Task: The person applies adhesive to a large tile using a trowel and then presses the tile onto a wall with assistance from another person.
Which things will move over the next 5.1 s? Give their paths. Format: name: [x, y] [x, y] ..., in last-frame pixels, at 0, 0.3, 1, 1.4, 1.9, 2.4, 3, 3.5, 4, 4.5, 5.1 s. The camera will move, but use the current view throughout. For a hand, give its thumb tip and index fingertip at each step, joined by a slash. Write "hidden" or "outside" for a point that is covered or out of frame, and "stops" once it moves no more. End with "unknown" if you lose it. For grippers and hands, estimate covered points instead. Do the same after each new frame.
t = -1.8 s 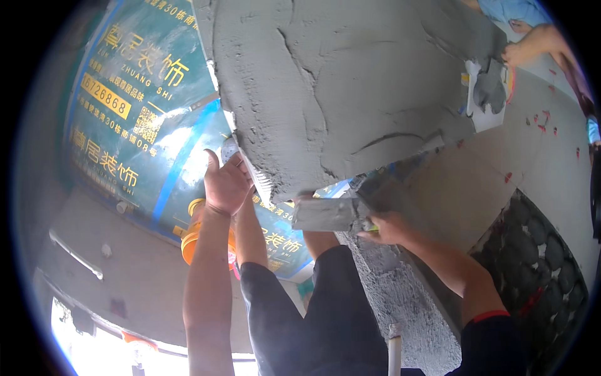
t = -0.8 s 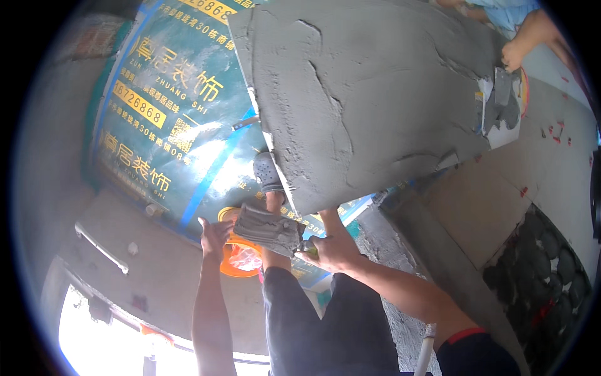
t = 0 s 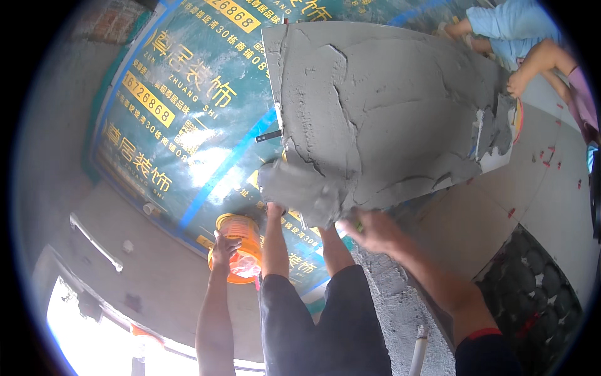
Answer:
metal trowel with green handle: [315, 197] [326, 172] [340, 112] [271, 3] [375, 25] [428, 128] [465, 84] [469, 95] [354, 116] [423, 186] [436, 200]
left hand: [214, 231]/[238, 241] [223, 234]/[244, 245] [230, 237]/[250, 248] [231, 254]/[251, 267] [222, 244]/[235, 252] [214, 241]/[227, 258] [224, 250]/[235, 268] [228, 259]/[240, 276] [217, 250]/[228, 269] [227, 245]/[233, 267] [218, 244]/[221, 267]
right hand: [341, 224]/[354, 219] [346, 186]/[369, 182] [375, 127]/[389, 120] [290, 24]/[313, 18] [381, 44]/[386, 58] [429, 157]/[420, 166] [467, 103]/[463, 108] [475, 107]/[461, 119] [367, 141]/[351, 162] [423, 218]/[413, 221] [424, 218]/[424, 220]

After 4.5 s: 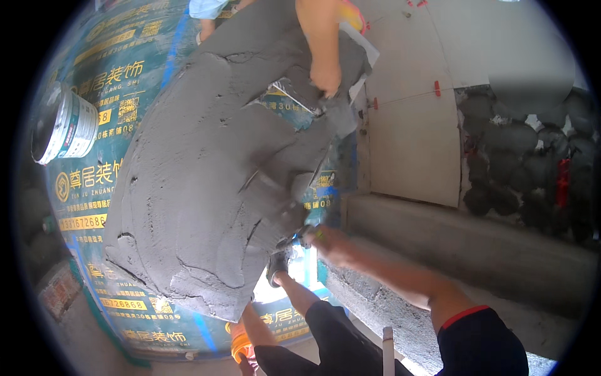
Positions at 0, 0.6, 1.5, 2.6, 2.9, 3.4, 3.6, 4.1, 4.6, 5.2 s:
metal trowel with green handle: [284, 209] [335, 179] [312, 213] [363, 137] [338, 115] [337, 121] [299, 96] [329, 111] [354, 154] [333, 117]
left hand: [234, 350]/[253, 357] [223, 356]/[241, 366] [216, 357]/[235, 363] [218, 345]/[231, 352] [219, 345]/[236, 352] [222, 346]/[236, 352] [223, 346]/[236, 351] [225, 342]/[236, 348] [228, 343]/[240, 347] [223, 349]/[238, 356]
right hand: [306, 239]/[312, 239] [335, 212]/[343, 207] [320, 243]/[325, 240] [360, 164]/[367, 160] [352, 135]/[347, 145] [351, 136]/[338, 145] [304, 107]/[290, 118] [334, 126]/[335, 129] [365, 174]/[361, 180] [352, 125]/[352, 135]

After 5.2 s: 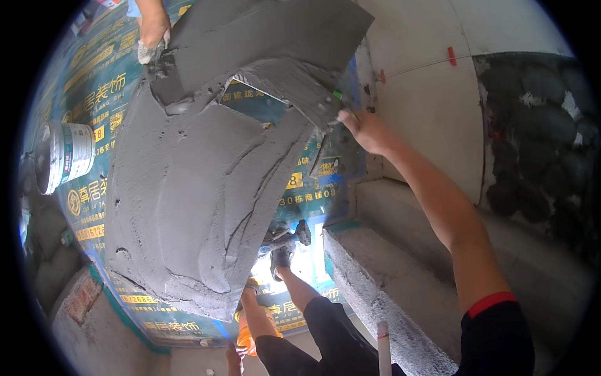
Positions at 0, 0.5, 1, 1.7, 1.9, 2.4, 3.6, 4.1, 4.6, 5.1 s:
metal trowel with green handle: [319, 103] [324, 194] [361, 94] [288, 250] [226, 315] [151, 342] [42, 203] stops
left hand: [226, 341]/[241, 347] [236, 336]/[253, 344] [227, 335]/[240, 340] [229, 346]/[234, 345] [215, 347]/[223, 347] [228, 369]/[237, 372] [116, 308]/[123, 314] [108, 305]/[112, 309] [102, 309]/[100, 306] [120, 299]/[120, 297]
right hand: [342, 112]/[348, 122] [346, 218]/[351, 222] [363, 117]/[370, 119] [318, 268]/[314, 276] [261, 332]/[262, 337] [174, 357]/[185, 361] [55, 232]/[52, 215] [181, 348]/[184, 346] [215, 347]/[216, 344] [244, 329]/[246, 326]

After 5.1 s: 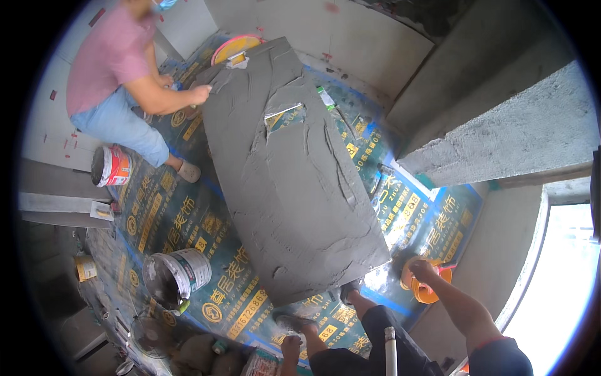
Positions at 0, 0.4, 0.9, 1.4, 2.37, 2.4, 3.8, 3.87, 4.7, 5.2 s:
left hand: [297, 338]/[296, 337] [285, 331]/[286, 330] [263, 308]/[270, 310] [267, 305]/[275, 304] stops
right hand: [411, 274]/[410, 270] [406, 264]/[403, 262] [393, 244]/[395, 250] [392, 250]/[394, 244] [391, 244]/[393, 250] stops

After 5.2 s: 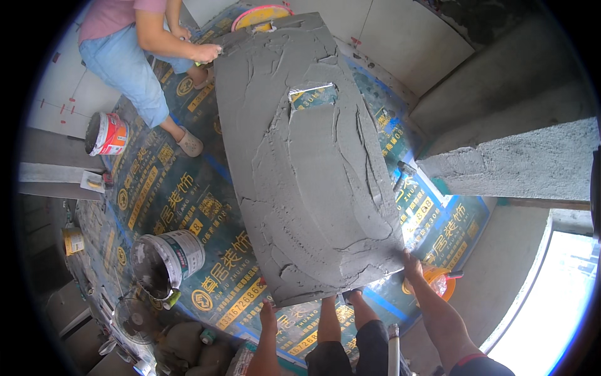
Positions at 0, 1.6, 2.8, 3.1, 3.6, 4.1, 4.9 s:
left hand: [263, 299]/[274, 301] [164, 348]/[180, 336] unknown
right hand: [405, 249]/[405, 256] [498, 234]/[481, 226] unknown

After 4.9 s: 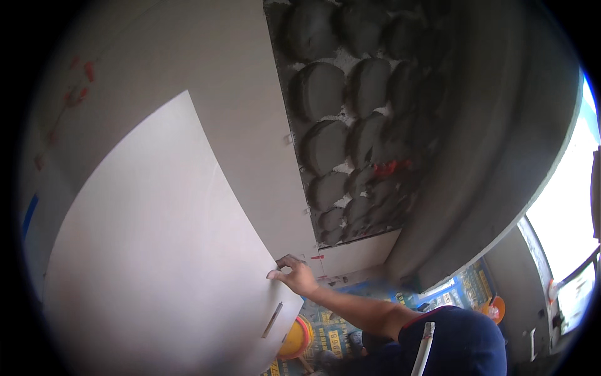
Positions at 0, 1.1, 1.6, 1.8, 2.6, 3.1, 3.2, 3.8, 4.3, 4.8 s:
large rectangular tile with cutouts: [164, 263] [205, 250] [312, 185] [361, 157] [385, 138] [360, 151] [358, 151] [352, 153] [358, 154] [357, 152]
left hand: outside outside [181, 315]/[194, 299] [202, 278]/[221, 269] [240, 220]/[249, 200] [256, 218]/[277, 212] [256, 217]/[278, 214] [267, 213]/[285, 212] [277, 215]/[291, 208] [281, 207]/[293, 192]
right hand: [267, 275]/[279, 266] [311, 277]/[323, 260] [439, 220]/[442, 215] [476, 192]/[474, 194] [484, 160]/[481, 169] [494, 151]/[486, 151] [492, 150]/[486, 151] [486, 154]/[484, 154] stops

